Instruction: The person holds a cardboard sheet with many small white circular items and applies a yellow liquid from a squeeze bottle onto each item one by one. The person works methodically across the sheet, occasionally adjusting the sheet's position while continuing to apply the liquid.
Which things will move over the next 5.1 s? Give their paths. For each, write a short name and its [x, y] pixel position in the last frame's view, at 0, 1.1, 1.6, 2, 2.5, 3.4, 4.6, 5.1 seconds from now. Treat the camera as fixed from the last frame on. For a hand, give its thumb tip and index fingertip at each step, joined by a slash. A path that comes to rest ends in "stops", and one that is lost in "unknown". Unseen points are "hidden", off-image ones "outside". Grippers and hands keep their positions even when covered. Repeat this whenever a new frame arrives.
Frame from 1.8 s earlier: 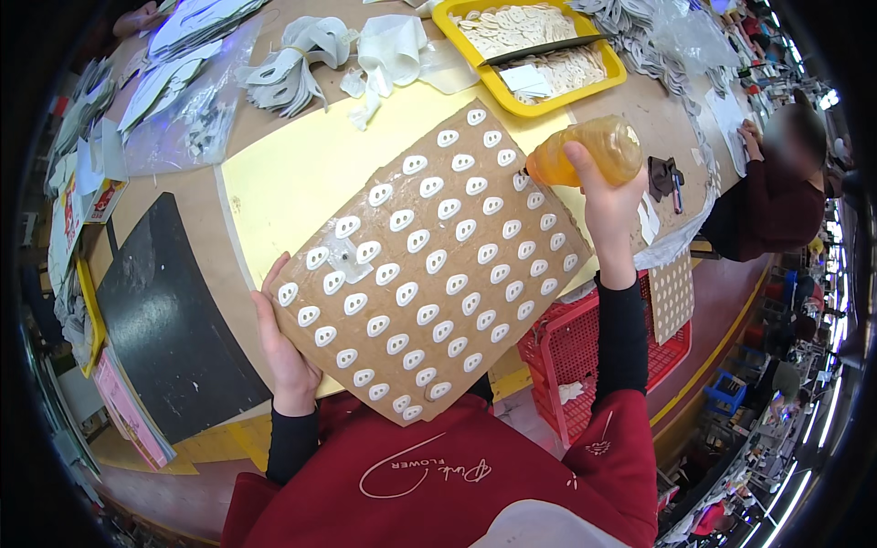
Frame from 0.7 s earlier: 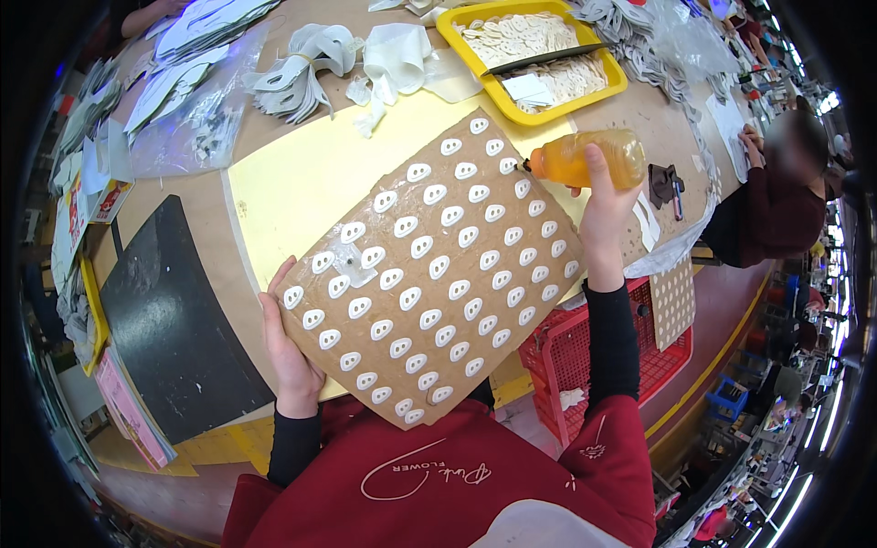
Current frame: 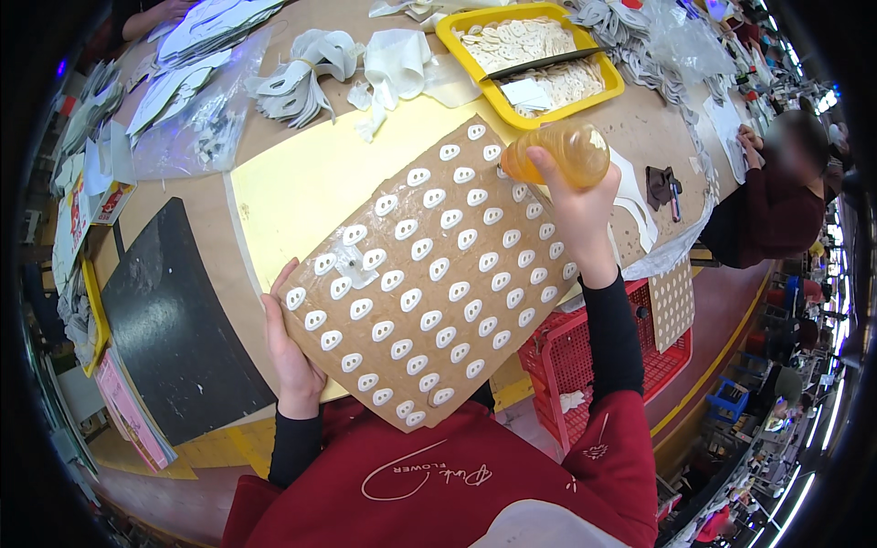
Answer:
squeeze bottle of yellow liquid: [556, 156] [585, 150] [599, 144] [595, 135] [585, 139] [555, 149] [567, 137] [572, 124]
right hand: [530, 150]/[542, 143] [608, 126]/[587, 129] [618, 124]/[604, 128] [609, 112]/[600, 117] [596, 120]/[589, 121] [529, 146]/[545, 121] [556, 124]/[558, 124] [577, 107]/[576, 107]

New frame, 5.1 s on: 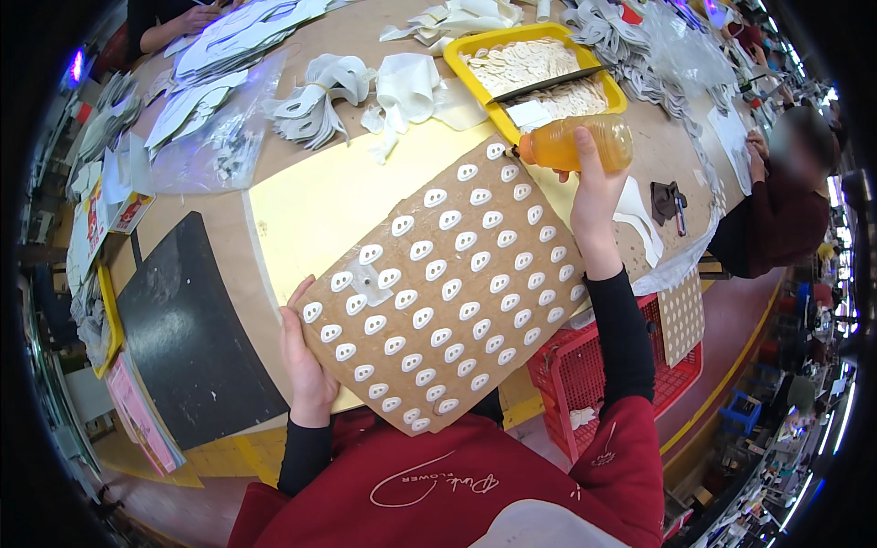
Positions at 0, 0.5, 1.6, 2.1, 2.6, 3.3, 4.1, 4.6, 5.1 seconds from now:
squeeze bottle of yellow liquid: [575, 144] [569, 146] [538, 129] [546, 115] [561, 124] [599, 132] [662, 237] [658, 252] [635, 273]
right hand: [579, 128]/[579, 127] [569, 130]/[570, 129] [507, 130]/[518, 123] [521, 112]/[528, 104] [540, 120]/[545, 113] [639, 124]/[596, 113] [711, 235]/[659, 202] [661, 241]/[637, 229] [673, 264]/[630, 247]

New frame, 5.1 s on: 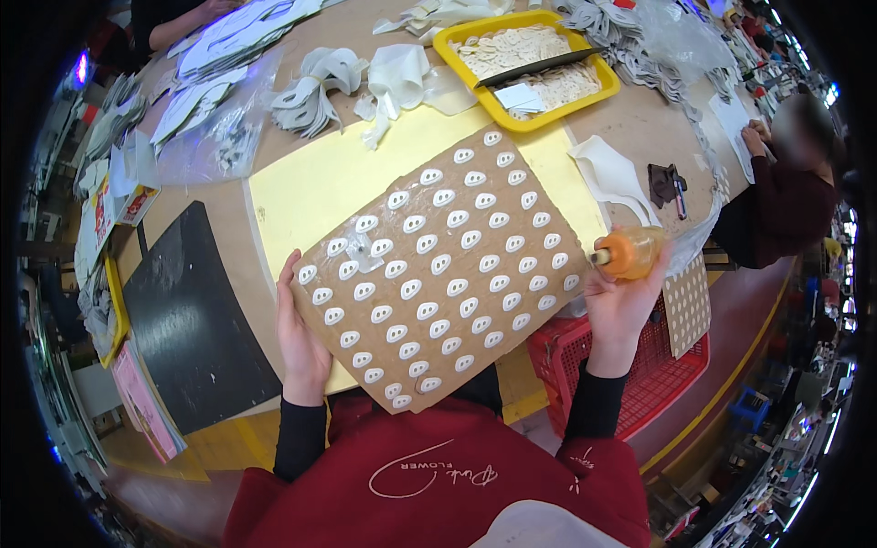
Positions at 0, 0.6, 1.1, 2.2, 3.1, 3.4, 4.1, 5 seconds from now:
squeeze bottle of yellow liquid: [630, 253] [621, 324] [611, 324] [649, 344] [622, 347] [611, 338] [601, 332] [586, 330]
left hand: [279, 282]/[299, 253] [276, 283]/[291, 251] [277, 282]/[288, 250] [392, 322]/[419, 302] [500, 308]/[535, 296] [502, 307]/[532, 297] [276, 251]/[276, 225] [285, 285]/[286, 257]
right hand: [670, 244]/[625, 226] [648, 324]/[631, 294] [632, 324]/[623, 295] [681, 350]/[649, 315] [648, 359]/[630, 316] [626, 346]/[622, 308] [612, 339]/[611, 301] [566, 335]/[603, 296]

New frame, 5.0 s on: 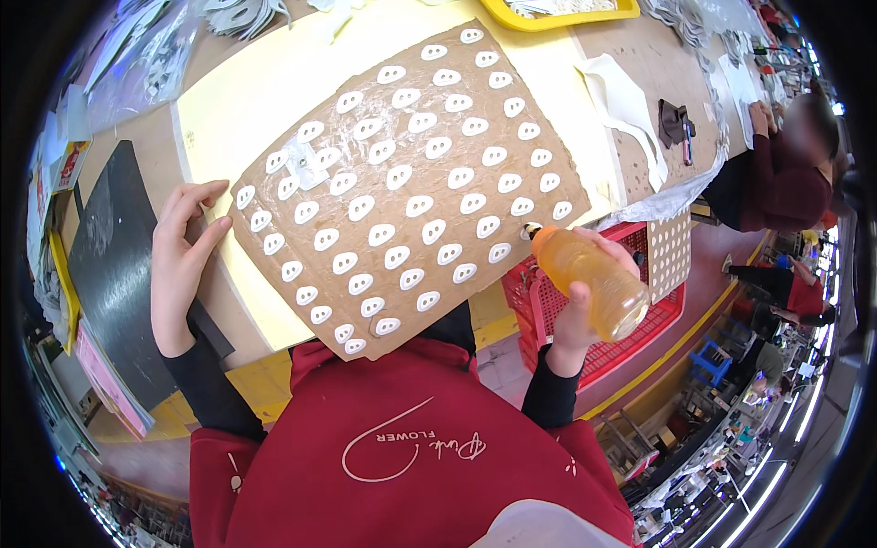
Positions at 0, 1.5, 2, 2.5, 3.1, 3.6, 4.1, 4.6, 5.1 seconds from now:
squeeze bottle of yellow liquid: [589, 278] [603, 253] [610, 266] [631, 270] [606, 253] [589, 261] [590, 235] [596, 219] [605, 235]
left hand: [221, 222]/[221, 189] [221, 224]/[218, 199] [221, 224]/[218, 198] [223, 219]/[225, 193] [484, 259]/[492, 219] [485, 256]/[493, 218] [494, 256]/[493, 217] stops
right hand: [568, 284]/[609, 238] [587, 250]/[618, 219] [603, 267]/[629, 234] [675, 294]/[637, 233] [621, 257]/[622, 216] [592, 270]/[603, 221] [555, 232]/[599, 193] [569, 209]/[604, 179] [586, 227]/[618, 199]

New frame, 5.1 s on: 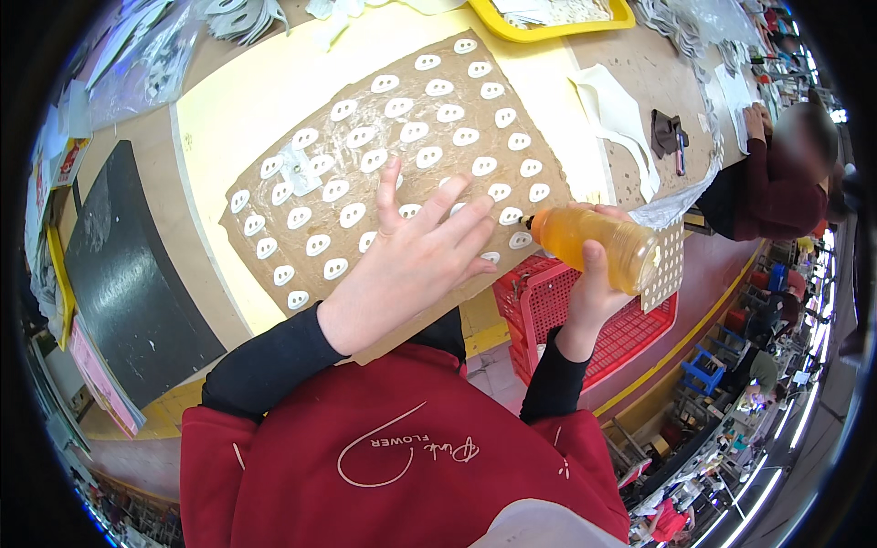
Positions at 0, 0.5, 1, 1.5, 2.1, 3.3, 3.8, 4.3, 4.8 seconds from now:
squeeze bottle of yellow liquid: [593, 245] [577, 250] [602, 213] [615, 209] [585, 227] [565, 212] [565, 205] [579, 187] [573, 189]
left hand: [483, 267]/[483, 226] [480, 266]/[483, 225] [481, 263]/[481, 226] [480, 266]/[477, 228] [480, 265]/[478, 224] [485, 266]/[474, 237] [487, 264]/[470, 245] [486, 266]/[477, 234] [485, 267]/[476, 233]
right hand: [575, 236]/[607, 210] [576, 247]/[596, 214] [623, 198]/[617, 182] [653, 205]/[617, 178] [606, 222]/[605, 197] [535, 202]/[575, 170] [532, 194]/[569, 164] [558, 173]/[586, 153] [556, 175]/[585, 156]

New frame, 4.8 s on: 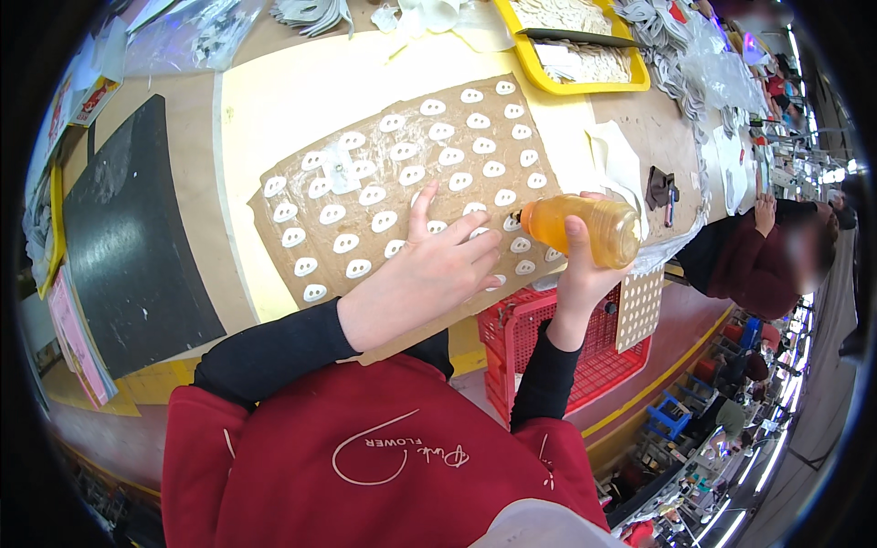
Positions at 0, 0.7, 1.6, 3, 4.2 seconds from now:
squeeze bottle of yellow liquid: [580, 227] [628, 273] [616, 307] [569, 230] [556, 186]
left hand: [491, 287]/[487, 256] [490, 286]/[491, 251] [480, 226]/[475, 215] [235, 210]/[235, 190] [242, 209]/[236, 189]
right hand: [567, 214]/[593, 201] [663, 288]/[637, 251] [652, 327]/[634, 285] [580, 222]/[591, 203] [524, 174]/[556, 154]

